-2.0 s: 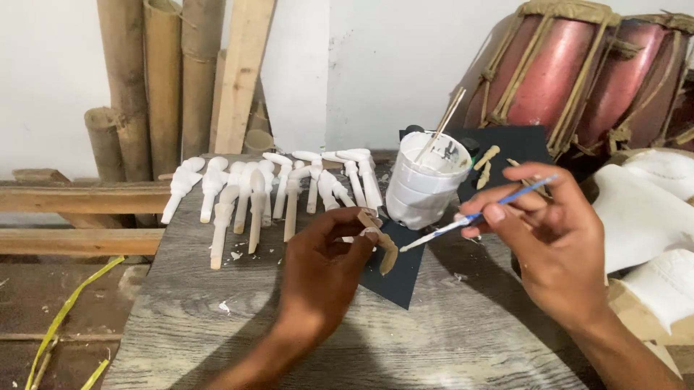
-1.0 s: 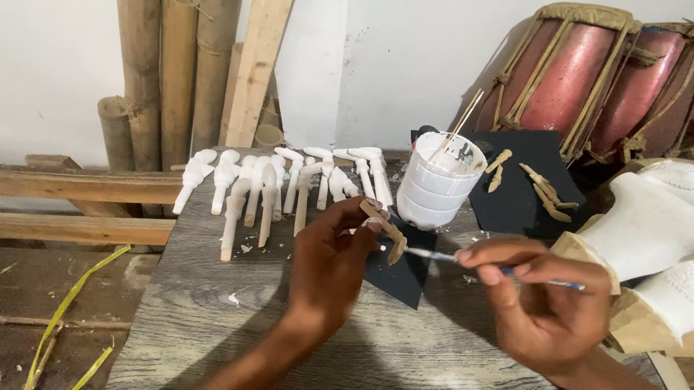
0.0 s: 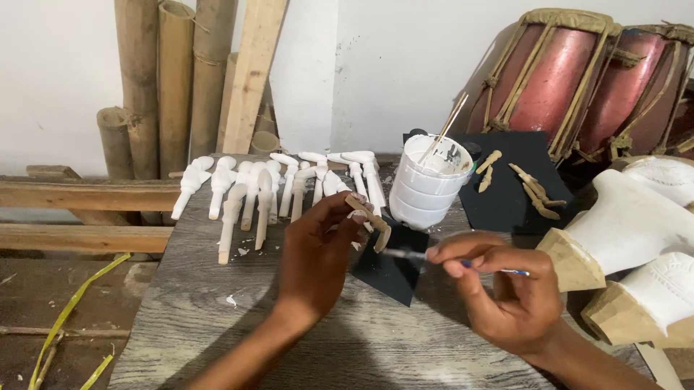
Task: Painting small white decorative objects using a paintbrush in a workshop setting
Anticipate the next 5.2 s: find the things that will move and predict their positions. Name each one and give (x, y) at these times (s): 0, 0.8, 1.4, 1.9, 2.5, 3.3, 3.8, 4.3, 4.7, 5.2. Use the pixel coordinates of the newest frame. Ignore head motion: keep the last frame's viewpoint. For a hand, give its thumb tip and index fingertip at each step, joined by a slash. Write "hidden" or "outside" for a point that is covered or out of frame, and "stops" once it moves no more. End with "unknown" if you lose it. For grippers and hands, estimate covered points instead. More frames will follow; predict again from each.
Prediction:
thin blue-handled paintbrush: (455, 261) (481, 210) (452, 239) (441, 239) (430, 246) (424, 246) stops
small carved wooden puppet hand: (377, 223) (382, 208) (382, 202) (380, 209) stops
left hand: (360, 217)/(369, 207) (370, 202)/(370, 180) (372, 194)/(379, 173) (373, 204)/(379, 188) stops
right hand: (457, 270)/(485, 269) (482, 213)/(510, 211) (458, 249)/(460, 253) (444, 247)/(447, 246) (444, 263)/(438, 257) (440, 270)/(431, 262) (434, 263)/(428, 265) (442, 270)/(432, 263) (440, 267)/(431, 260) (436, 268)/(427, 265)

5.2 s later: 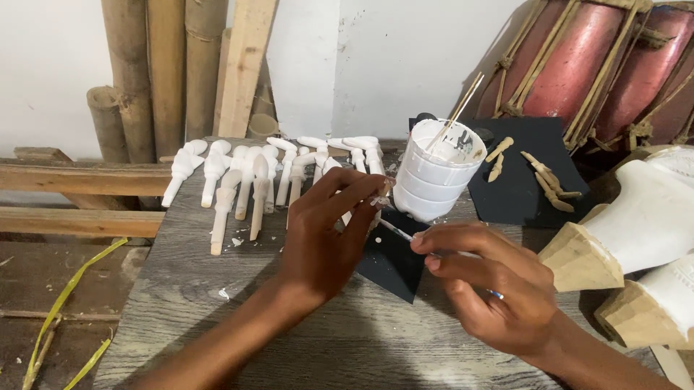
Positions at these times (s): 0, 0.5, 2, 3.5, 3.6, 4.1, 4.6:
thin blue-handled paintbrush: (434, 252) (435, 257) (449, 265) (453, 115) (475, 95) (529, 105) (552, 148)
left hand: (373, 195)/(385, 184) (373, 194)/(381, 184) (377, 192)/(382, 177) (390, 202)/(380, 197) (392, 200)/(384, 199) (387, 200)/(376, 197) (382, 192)/(370, 185)
right hand: (449, 272)/(438, 267) (449, 270)/(439, 270) (448, 273)/(447, 265) (447, 124)/(454, 123) (466, 100)/(476, 98) (546, 85)/(565, 83) (564, 132)/(588, 135)

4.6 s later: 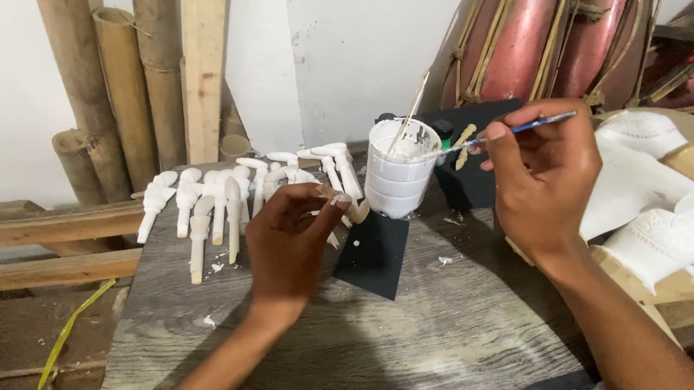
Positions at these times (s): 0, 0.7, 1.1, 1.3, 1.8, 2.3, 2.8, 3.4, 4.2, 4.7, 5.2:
thin blue-handled paintbrush: (490, 138) (449, 222) (437, 216) (443, 208) (421, 226) (430, 218) (421, 227) (422, 232) (406, 220) (393, 244) (402, 225)
small carved wooden puppet hand: (348, 206) (342, 202) (340, 199) (339, 198) (333, 195) (332, 194) (329, 194) (329, 194) (338, 195) (337, 199) (334, 201)
left hand: (343, 201)/(330, 196) (335, 200)/(319, 195) (330, 197)/(315, 191) (330, 199)/(316, 188) (321, 193)/(308, 185) (321, 192)/(304, 185) (312, 191)/(301, 182) (314, 192)/(301, 181) (336, 202)/(322, 198) (335, 203)/(321, 199) (335, 208)/(323, 199)
right hand: (498, 122)/(519, 122) (457, 223)/(484, 215) (442, 220)/(460, 213) (445, 212)/(467, 200) (430, 232)/(437, 227) (434, 226)/(440, 223) (434, 237)/(439, 234) (429, 248)/(437, 249) (416, 233)/(409, 234) (406, 259)/(401, 255) (413, 236)/(410, 235)

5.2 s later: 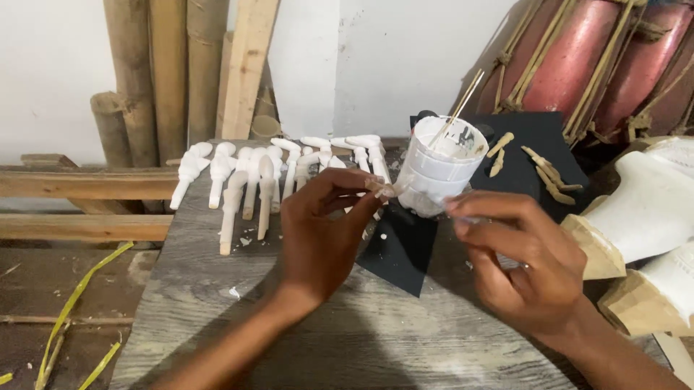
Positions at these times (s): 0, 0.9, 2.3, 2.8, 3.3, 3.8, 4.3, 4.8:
thin blue-handled paintbrush: (460, 221) (476, 208) (480, 201) (465, 210) (493, 198) (473, 215) (460, 227) (458, 223)
left hand: (386, 197)/(375, 186) (386, 196)/(379, 184) (383, 195)/(378, 188) (384, 197)/(383, 187) (380, 196)/(375, 185) (364, 178)/(355, 177) (367, 180)/(355, 181) (370, 181)/(353, 186)
right hand: (471, 234)/(468, 232) (486, 217)/(484, 218) (484, 206)/(486, 214) (473, 215)/(471, 218) (501, 198)/(505, 199) (482, 221)/(483, 221) (478, 250)/(468, 243) (475, 249)/(470, 243)

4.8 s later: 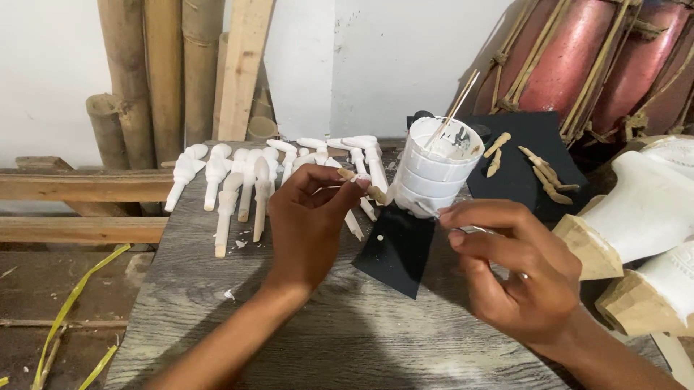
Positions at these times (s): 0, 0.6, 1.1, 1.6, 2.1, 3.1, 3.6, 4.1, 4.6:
thin blue-handled paintbrush: (451, 224) (452, 232) (456, 232) (433, 257) (441, 245) (447, 249) (440, 250) (449, 236) (449, 229)
small carved wooden puppet hand: (371, 188) (374, 188) (372, 195) (369, 199) (369, 199) (370, 199) (367, 204) (366, 207) (369, 212)
right hand: (468, 250)/(464, 245) (466, 250)/(464, 248) (473, 240)/(471, 250) (447, 266)/(440, 269) (451, 263)/(450, 264) (464, 274)/(454, 263) (449, 263)/(449, 263) (474, 262)/(463, 251) (465, 240)/(460, 241)

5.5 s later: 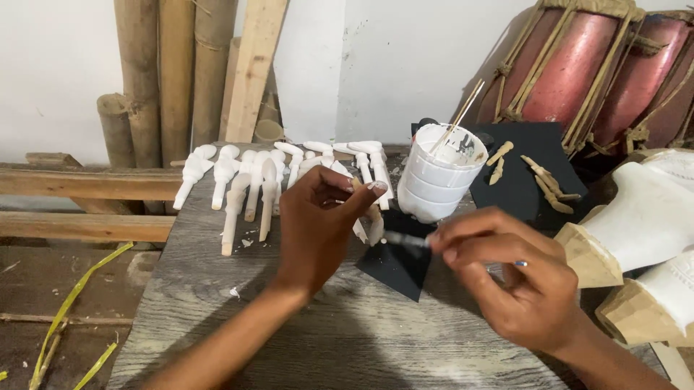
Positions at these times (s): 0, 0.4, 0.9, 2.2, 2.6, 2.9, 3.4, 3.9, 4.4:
thin blue-handled paintbrush: (447, 247) (446, 259) (451, 231) (454, 255) (459, 234) (457, 239) (456, 235) (457, 248) (455, 235)
small carved wooden puppet hand: (372, 211) (373, 211) (375, 213) (376, 216) (376, 217) (375, 217) (376, 218) (375, 221) (378, 228)
left hand: (379, 186)/(353, 194) (382, 188)/(354, 197) (382, 194)/(363, 198) (385, 191)/(359, 199) (384, 192)/(358, 201) (386, 192)/(360, 200) (384, 195)/(361, 200) (388, 198)/(365, 200) (395, 207)/(373, 207)
right hand: (459, 258)/(455, 257) (455, 269)/(453, 266) (467, 242)/(458, 245) (467, 262)/(465, 262) (469, 244)/(462, 247) (472, 249)/(462, 250) (471, 247)/(460, 248) (468, 258)/(463, 256) (471, 243)/(460, 246)

